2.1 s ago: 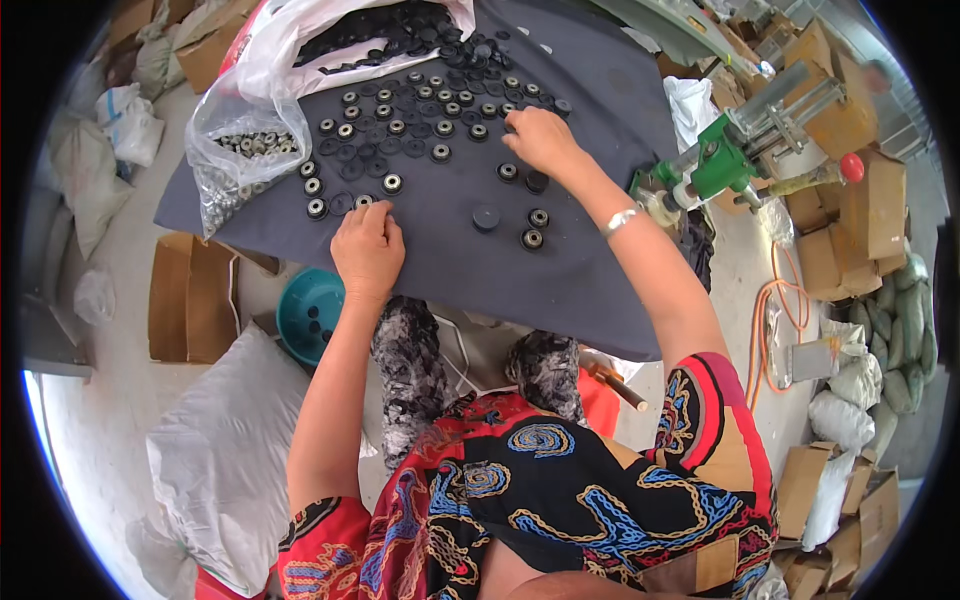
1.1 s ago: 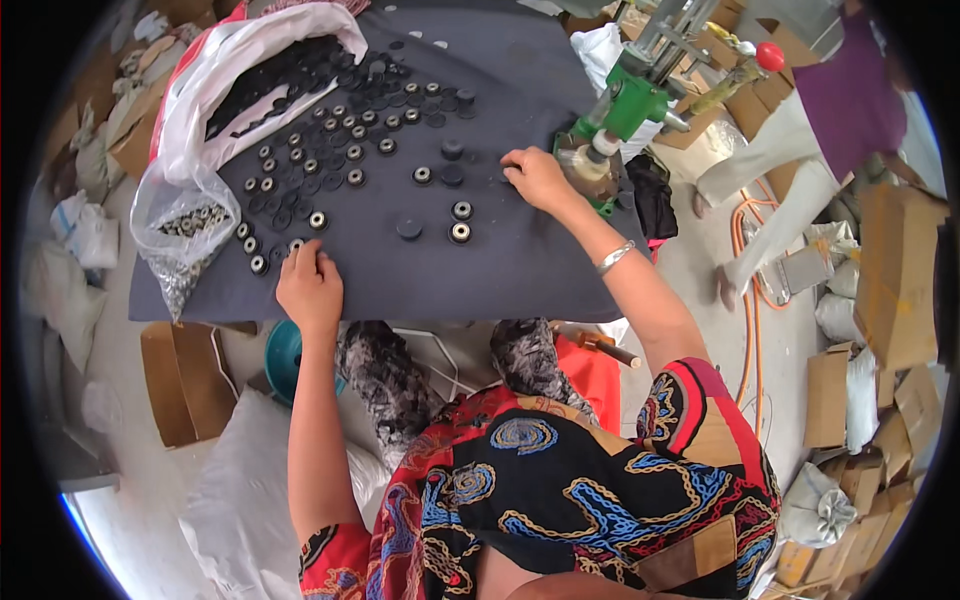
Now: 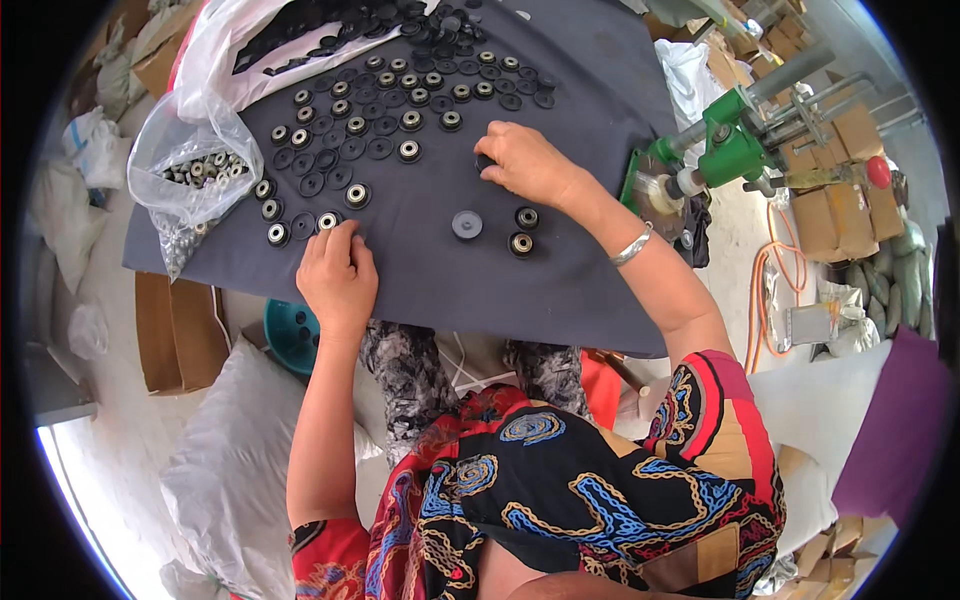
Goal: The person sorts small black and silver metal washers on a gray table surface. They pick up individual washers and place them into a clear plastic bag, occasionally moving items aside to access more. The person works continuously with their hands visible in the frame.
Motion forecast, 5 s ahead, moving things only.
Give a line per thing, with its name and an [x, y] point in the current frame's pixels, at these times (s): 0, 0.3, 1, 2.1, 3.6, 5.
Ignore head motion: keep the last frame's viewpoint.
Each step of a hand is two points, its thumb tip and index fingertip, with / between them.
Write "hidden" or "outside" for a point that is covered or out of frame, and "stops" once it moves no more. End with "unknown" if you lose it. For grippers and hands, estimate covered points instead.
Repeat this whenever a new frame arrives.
black round plastic cap: hidden hidden hidden [570, 88] [407, 143] [422, 169]
right hand: [488, 173]/[483, 153] [482, 175]/[485, 158] [535, 131]/[532, 120] [568, 96]/[573, 84] [417, 155]/[405, 135] [517, 98]/[510, 78]

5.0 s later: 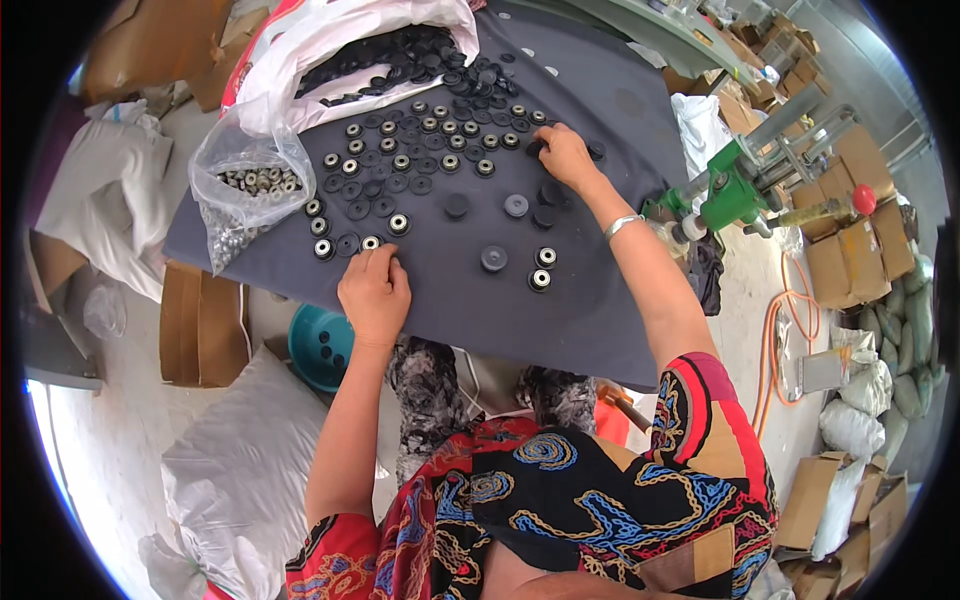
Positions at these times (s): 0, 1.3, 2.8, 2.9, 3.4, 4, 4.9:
black round plastic cap: [535, 147] [564, 161] [490, 161] [494, 164] [484, 175] stops
left hand: [392, 261]/[394, 252] [416, 258]/[414, 250] [407, 256]/[404, 248] [410, 261]/[406, 254] [393, 257]/[393, 248] [391, 261]/[394, 253] [407, 260]/[406, 250]
right hand: [542, 150]/[536, 132] [568, 166]/[563, 149] [501, 165]/[495, 147] [504, 170]/[499, 151] [569, 125]/[568, 119] [513, 150]/[508, 136] [586, 159]/[585, 148]

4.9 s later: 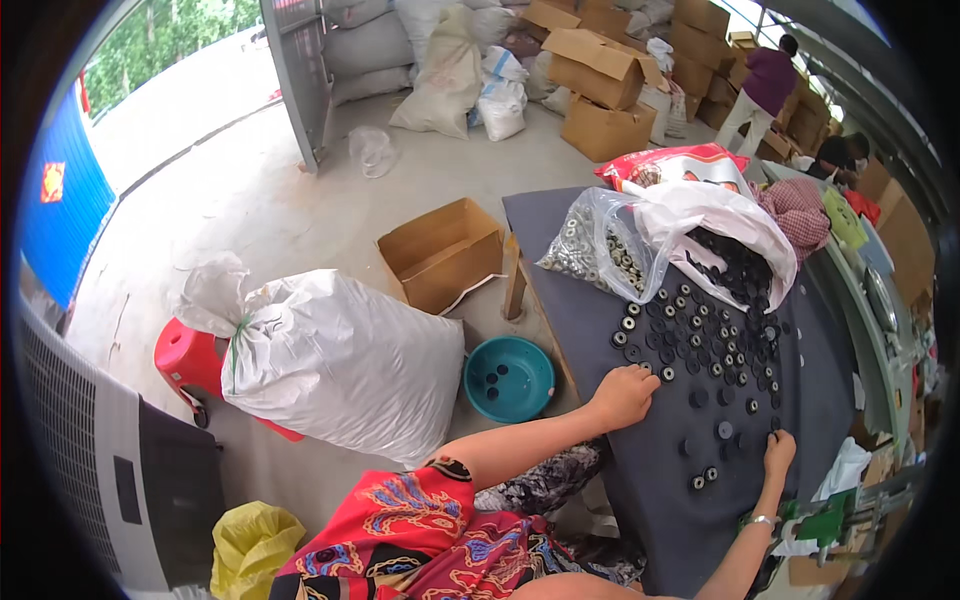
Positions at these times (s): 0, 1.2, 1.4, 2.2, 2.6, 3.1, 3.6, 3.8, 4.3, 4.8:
black round plastic cap: [775, 427] [756, 400] [754, 402] stops
black wheel with silver bearing: [667, 374] [667, 374] [667, 374] [667, 374] [667, 374] [667, 374] [672, 367] [663, 361] [676, 396] hidden
left hand: [647, 394]/[653, 387] [642, 384]/[649, 381] [641, 384]/[647, 380] [643, 383]/[650, 380] [644, 383]/[651, 378] [641, 387]/[645, 386] [643, 387]/[649, 385] [633, 390]/[641, 387] [652, 389]/[649, 386] [577, 277]/[554, 251]
right hand: [771, 438]/[776, 431] [748, 405]/[754, 396] [747, 406]/[750, 402] [766, 426]/[770, 421] [762, 426]/[771, 417] [734, 407]/[741, 393] [666, 378]/[670, 361] [656, 373]/[661, 355] [681, 406]/[686, 382] [723, 426]/[733, 408]

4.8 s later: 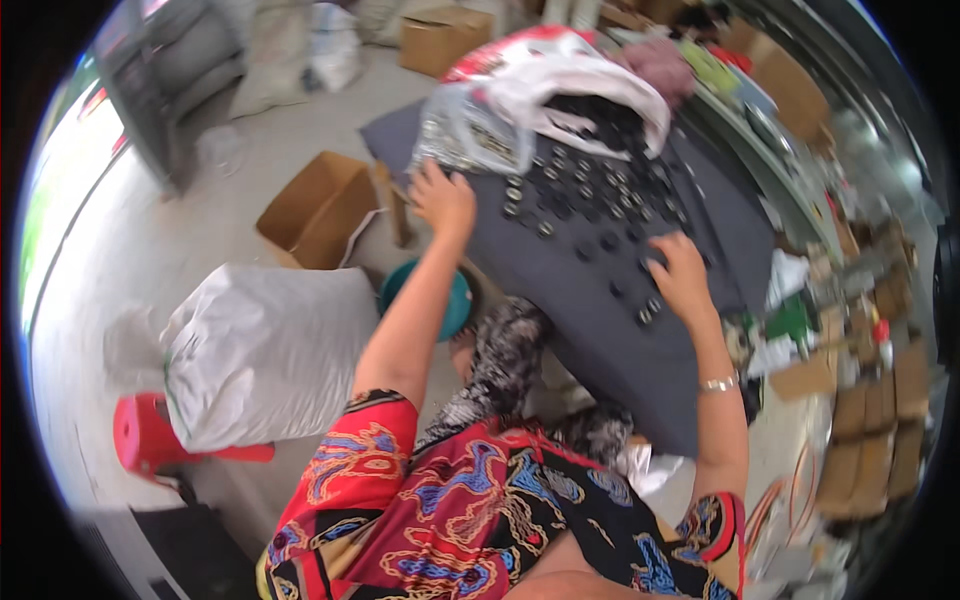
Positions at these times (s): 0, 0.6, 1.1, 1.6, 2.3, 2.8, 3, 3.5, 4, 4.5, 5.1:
black wheel with silver bearing: [545, 229] [547, 232] hidden hidden [543, 227] [562, 244] [561, 242] [570, 259] stops
right hand: [652, 264]/[655, 245] [544, 243]/[553, 233] [527, 237]/[540, 225] [528, 236]/[530, 222] [546, 232]/[548, 224] [566, 255]/[561, 239] [561, 254]/[559, 239] [552, 218]/[558, 208] [551, 223]/[547, 218] [552, 238]/[548, 222] [517, 221]/[514, 206]

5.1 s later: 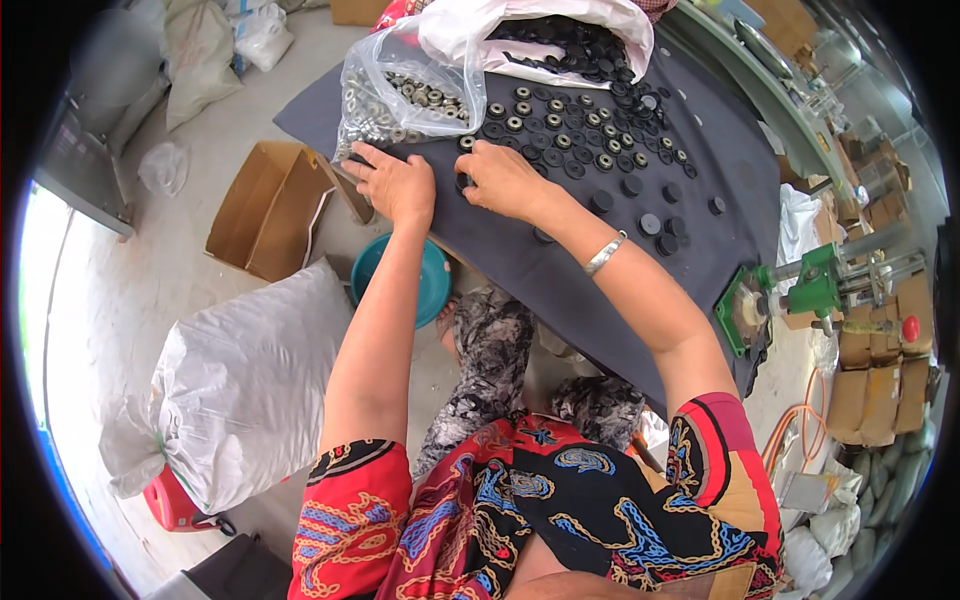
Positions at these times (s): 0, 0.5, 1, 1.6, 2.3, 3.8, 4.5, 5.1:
black wheel with silver bearing: [465, 183] [496, 206] [496, 206] [496, 206] [496, 206] [496, 206] [540, 232] [532, 237]
black wheel with silver bearing: [468, 161] [468, 161] [468, 161] [468, 161] [468, 160] [482, 175] stops
right hand: [472, 191]/[465, 171] [506, 192]/[511, 179] [502, 151]/[502, 139] [504, 174]/[504, 161] [470, 169]/[476, 157] [500, 167]/[503, 161] [543, 250]/[531, 231] [536, 246]/[530, 234]

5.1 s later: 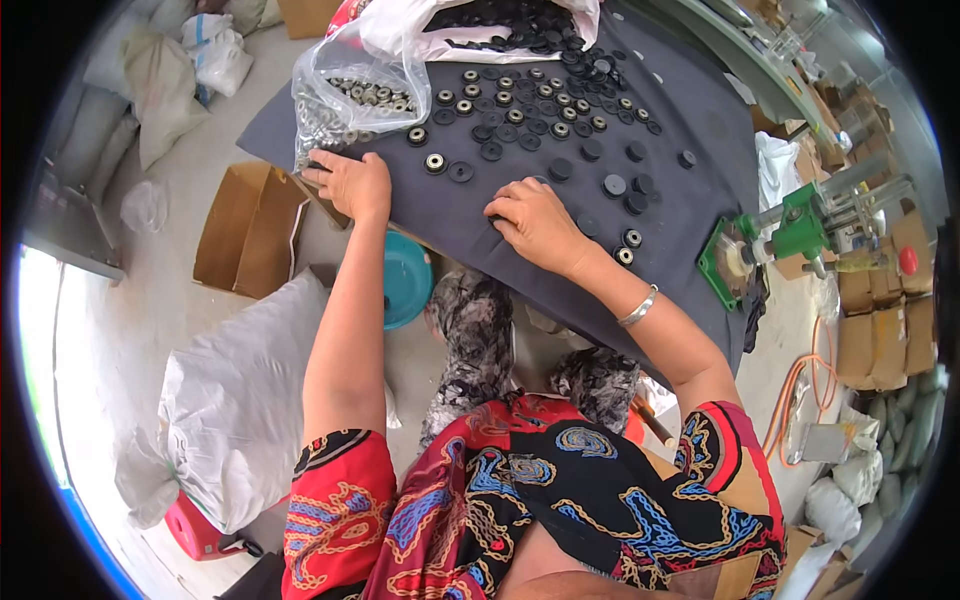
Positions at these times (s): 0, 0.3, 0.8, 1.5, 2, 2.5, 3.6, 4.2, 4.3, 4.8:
right hand: [500, 223]/[493, 212] [506, 212]/[492, 183] [502, 235]/[494, 214] [502, 222]/[500, 221] [496, 217]/[495, 214] [439, 219]/[441, 172] unknown

